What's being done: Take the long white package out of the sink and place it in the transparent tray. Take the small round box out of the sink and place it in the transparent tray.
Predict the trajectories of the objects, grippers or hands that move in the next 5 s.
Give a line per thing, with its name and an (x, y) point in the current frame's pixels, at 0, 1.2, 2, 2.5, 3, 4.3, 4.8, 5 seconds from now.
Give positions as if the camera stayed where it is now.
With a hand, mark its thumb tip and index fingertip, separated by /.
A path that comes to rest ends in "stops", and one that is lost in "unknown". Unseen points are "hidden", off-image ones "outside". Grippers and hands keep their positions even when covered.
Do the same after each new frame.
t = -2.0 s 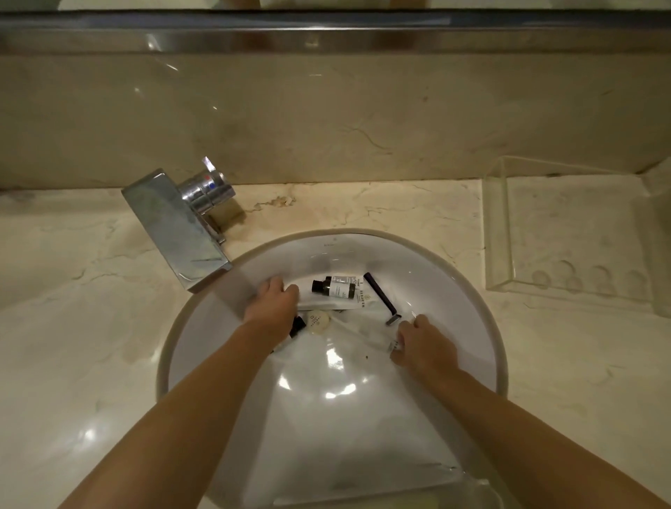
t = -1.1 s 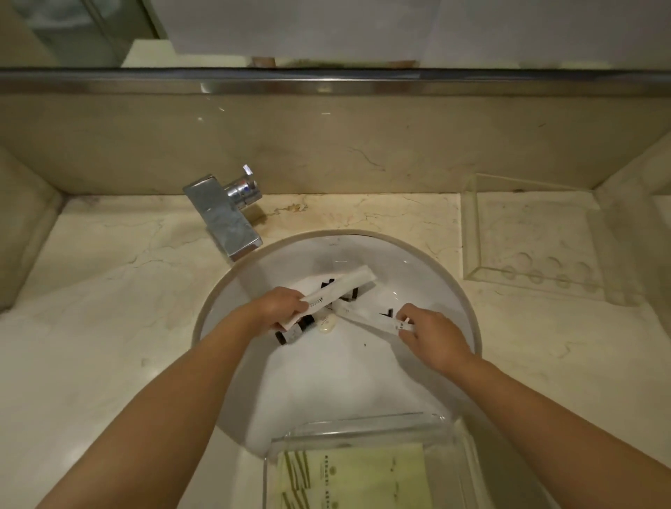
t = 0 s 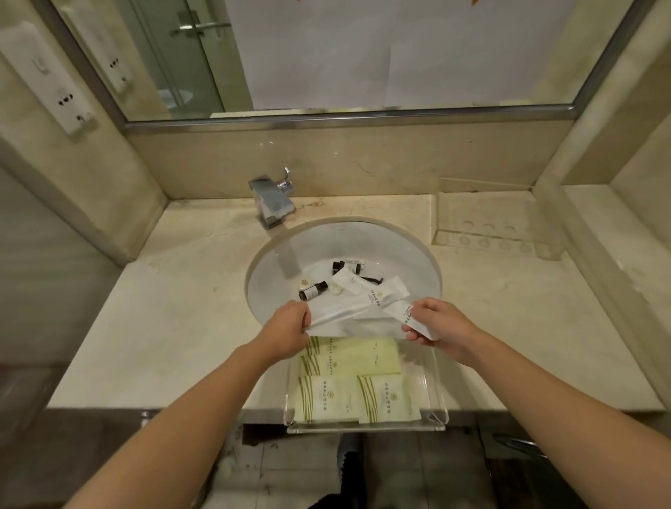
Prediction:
long white package: (354, 304) (345, 333) (350, 335) stops
long white package: (386, 302) (359, 350) (353, 361) stops
small round box: (303, 283) (303, 283) (303, 283) (303, 283) (303, 283) hidden (309, 296) (309, 292)
small round box: (335, 288) (335, 288) (335, 288) (335, 288) (335, 288) hidden hidden (357, 300)
left hand: (293, 332)/(303, 327) (298, 349)/(292, 337) (314, 351)/(295, 335) (316, 314)/(301, 322) (307, 289)/(298, 298) (300, 294)/(308, 284) (298, 290)/(298, 291) (300, 290)/(306, 292)
right hand: (413, 312)/(405, 313) (397, 343)/(392, 348) (386, 355)/(403, 335) (386, 322)/(405, 328) (389, 290)/(393, 299) (349, 292)/(336, 284) (358, 304)/(351, 297) (357, 290)/(353, 294)

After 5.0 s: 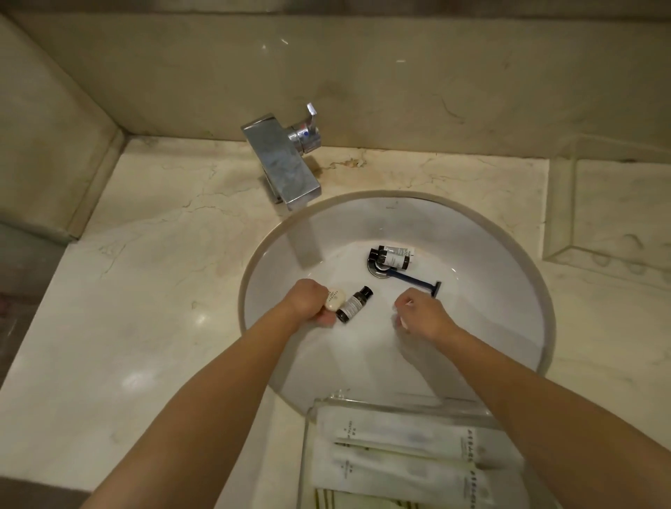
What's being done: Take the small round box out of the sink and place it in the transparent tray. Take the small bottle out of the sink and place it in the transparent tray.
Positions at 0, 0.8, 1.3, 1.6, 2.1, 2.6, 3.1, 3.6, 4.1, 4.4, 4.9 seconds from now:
small round box: (334, 300) (364, 370) (365, 498) outside outside outside (343, 503) stops
small round box: (404, 320) (413, 373) (407, 498) outside outside outside (379, 508) stops
small dark bottle with white label: (354, 304) (354, 304) (354, 304) (354, 304) (354, 304) (354, 304) (354, 304) (354, 304) (354, 304) (354, 304) (347, 283)
left hand: (321, 295)/(330, 300) (354, 381)/(366, 372) outside/(342, 495) outside outside outside/(342, 504) outside/(331, 486) (335, 445)/(326, 445) (331, 347)/(331, 354) (327, 309)/(329, 313) (346, 288)/(333, 291)
right hand: (404, 306)/(398, 309) (407, 367)/(393, 360) (404, 479)/(374, 476) outside/(390, 485) outside outside/(388, 504) (383, 504)/(383, 486) (400, 463)/(394, 455) (430, 354)/(418, 357) (421, 325)/(414, 327) (393, 285)/(378, 262)

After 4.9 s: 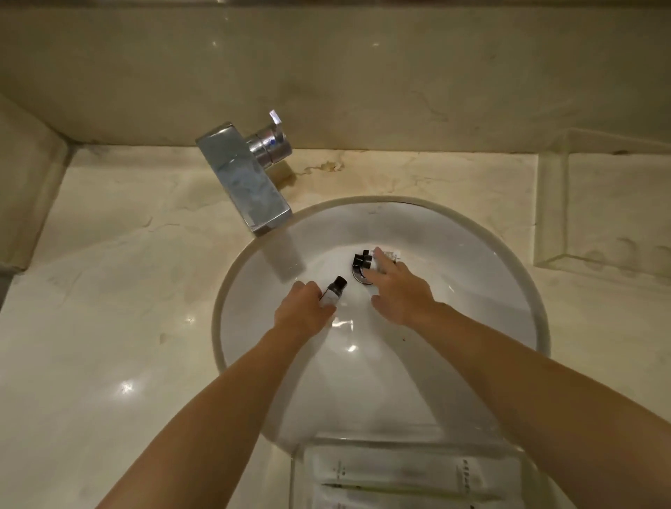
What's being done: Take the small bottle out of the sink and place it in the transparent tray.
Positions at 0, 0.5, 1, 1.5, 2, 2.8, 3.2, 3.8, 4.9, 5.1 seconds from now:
small dark bottle with white label: (331, 294) (336, 302) (343, 311) (349, 356) (344, 466) outside stops
small dark bottle with white label: (371, 263) (369, 290) (393, 291) (416, 356) (433, 450) outside outside outside stops
dark blue razor: (404, 310) (404, 310) (391, 317) (411, 318) (404, 347) (398, 320) stops
left hand: (331, 300)/(317, 302) (319, 306)/(321, 288) (319, 311)/(334, 306) (346, 354)/(339, 348) (324, 457)/(338, 453) outside outside outside outside outside
right hand: (379, 294)/(362, 269) (386, 299)/(370, 271) (402, 300)/(396, 295) (427, 341)/(426, 357) (454, 451)/(435, 459) outside outside outside outside outside

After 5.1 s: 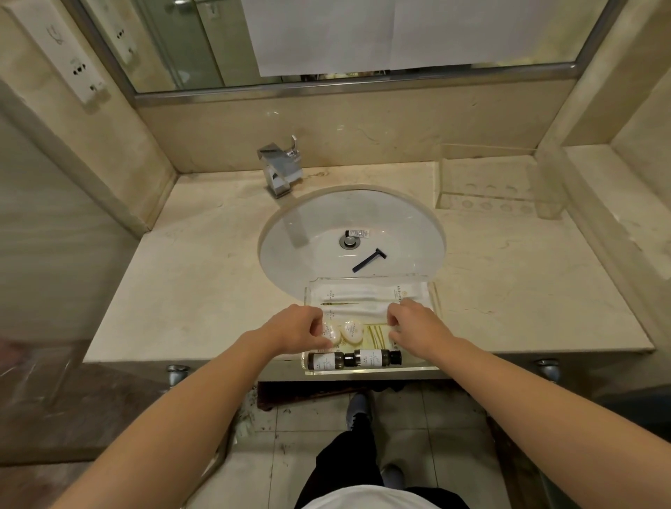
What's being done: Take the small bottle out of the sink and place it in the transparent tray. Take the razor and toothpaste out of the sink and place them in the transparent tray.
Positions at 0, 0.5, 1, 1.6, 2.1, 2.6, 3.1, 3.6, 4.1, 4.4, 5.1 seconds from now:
dark blue razor: (368, 259) (368, 259) (368, 259) (367, 257) (375, 266) (384, 266) (388, 254) (389, 240) (400, 249) (401, 263) (403, 339)
small white toothpaste tube: (356, 233) (356, 233) (356, 233) (356, 233) (360, 232) (364, 237) (364, 238) (366, 229) (368, 258) (375, 287) (387, 317)
left hand: (329, 344)/(315, 334) (332, 305)/(317, 306) (331, 256)/(321, 259) (337, 242)/(332, 239) (349, 235)/(356, 227) (343, 250)/(353, 239) (362, 233)/(358, 228) (361, 242)/(364, 230) (356, 267)/(365, 260) (361, 286)/(369, 284) (371, 315)/(374, 311)
right hand: (392, 329)/(391, 323) (392, 293)/(390, 296) (387, 252)/(384, 256) (370, 264)/(367, 255) (376, 260)/(373, 265) (384, 257)/(382, 263) (389, 248)/(384, 250) (392, 234)/(386, 231) (410, 252)/(399, 242) (411, 267)/(402, 262) (415, 336)/(414, 332)

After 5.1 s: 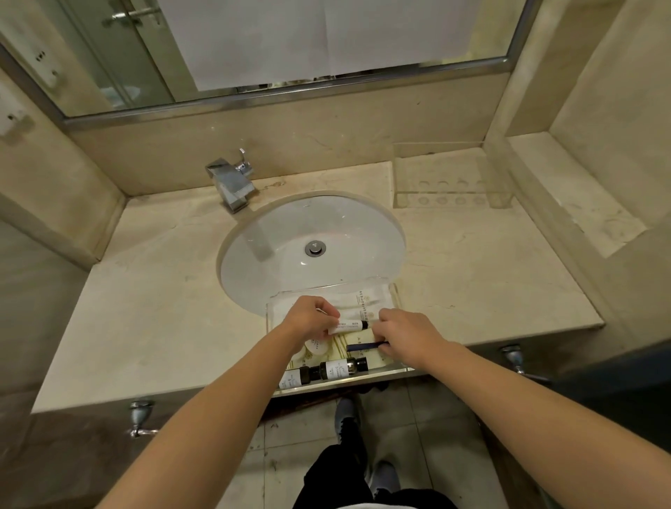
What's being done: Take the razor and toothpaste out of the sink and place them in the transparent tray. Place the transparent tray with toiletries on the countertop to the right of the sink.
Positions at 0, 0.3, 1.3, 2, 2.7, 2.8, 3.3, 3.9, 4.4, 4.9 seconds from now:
long white package: (341, 300) (341, 300) (341, 300) (341, 300) (341, 300) (341, 300) (327, 289) (338, 237) (397, 224) (461, 217)
long white package: (351, 315) (351, 315) (351, 315) (351, 315) (351, 315) (351, 315) (329, 307) (337, 255) (397, 240) (462, 233)
small round box: (294, 349) (294, 349) (294, 349) (294, 349) (294, 349) (294, 349) (290, 335) (296, 268) (355, 249) (421, 241)
small round box: (318, 345) (318, 345) (318, 345) (318, 345) (318, 345) (318, 345) (314, 331) (317, 269) (376, 252) (442, 244)
small dark bottle with white label: (295, 378) (295, 378) (295, 378) (295, 378) (295, 378) (295, 378) (291, 363) (290, 288) (351, 266) (421, 258)
small dark bottle with white label: (341, 368) (341, 368) (341, 368) (341, 368) (341, 368) (341, 368) (337, 354) (333, 290) (392, 273) (462, 265)
dark blue razor: (369, 345) (367, 345) (370, 350) (375, 351) (374, 351) (374, 351) (371, 337) (367, 285) (424, 274) (492, 265)
small white toothpaste tube: (348, 326) (354, 329) (363, 335) (367, 340) (367, 340) (367, 340) (365, 325) (364, 265) (428, 250) (504, 240)
transparent toiletry tray: (338, 336) (338, 336) (338, 336) (338, 336) (340, 335) (341, 335) (335, 324) (340, 274) (393, 263) (452, 257)
left hand: (334, 325)/(336, 320) (338, 327)/(339, 324) (352, 334)/(352, 332) (345, 328)/(341, 323) (271, 307)/(262, 298) (267, 311)/(262, 311) (261, 307)/(268, 313) (276, 240)/(282, 249) (337, 223)/(343, 229) (399, 215)/(403, 221)
right hand: (379, 340)/(378, 337) (377, 341)/(377, 337) (373, 335)/(380, 331) (369, 332)/(378, 326) (399, 306)/(403, 302) (401, 309)/(405, 303) (400, 296)/(397, 293) (403, 255)/(399, 249) (461, 242)/(454, 244) (523, 231)/(509, 245)

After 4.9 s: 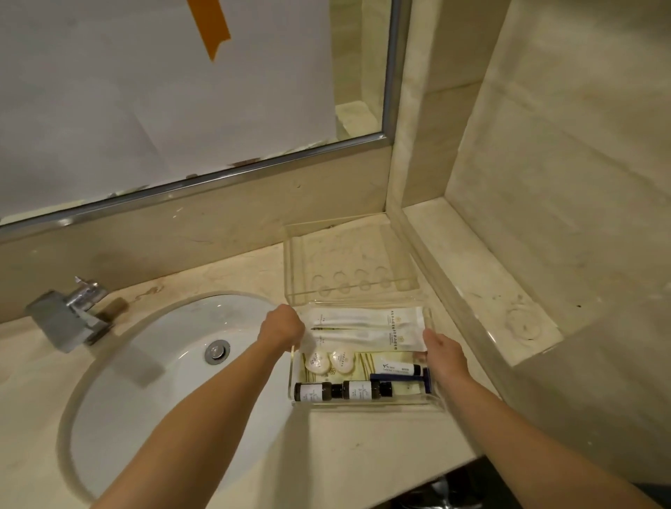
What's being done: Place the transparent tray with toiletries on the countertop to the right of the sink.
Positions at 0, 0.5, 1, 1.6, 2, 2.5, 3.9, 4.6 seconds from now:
long white package: (362, 318) (355, 301) (351, 293) (351, 292) (350, 290) (351, 284) (344, 256) (343, 257)
long white package: (364, 340) (356, 312) (352, 302) (353, 303) (354, 302) (355, 298) (348, 270) (347, 271)
small round box: (317, 361) (314, 339) (312, 331) (314, 330) (315, 327) (321, 329) (313, 290) (312, 290)
small round box: (342, 360) (337, 339) (336, 330) (337, 328) (338, 324) (343, 323) (334, 289) (334, 289)
small dark bottle with white label: (315, 391) (313, 362) (312, 352) (316, 353) (317, 350) (326, 353) (315, 312) (313, 314)
small dark bottle with white label: (364, 389) (357, 367) (358, 354) (360, 351) (362, 346) (368, 342) (353, 310) (353, 310)
dark blue razor: (401, 377) (391, 355) (389, 341) (391, 337) (391, 332) (395, 325) (374, 297) (379, 297)
small white toothpaste tube: (399, 368) (388, 345) (387, 330) (388, 327) (390, 323) (394, 315) (377, 289) (378, 289)
transparent toiletry tray: (364, 356) (359, 337) (356, 326) (356, 324) (356, 321) (360, 317) (351, 286) (350, 286)
left hand: (292, 325)/(297, 332) (290, 309)/(293, 317) (289, 305)/(288, 312) (291, 315)/(296, 344) (297, 321)/(303, 358) (300, 339)/(308, 373) (303, 317)/(305, 322) (307, 314)/(307, 316)
right hand: (428, 332)/(416, 348) (416, 332)/(407, 333) (424, 326)/(421, 353) (426, 326)/(415, 345) (426, 324)/(420, 345) (430, 325)/(420, 337) (377, 317)/(378, 293) (389, 310)/(393, 291)

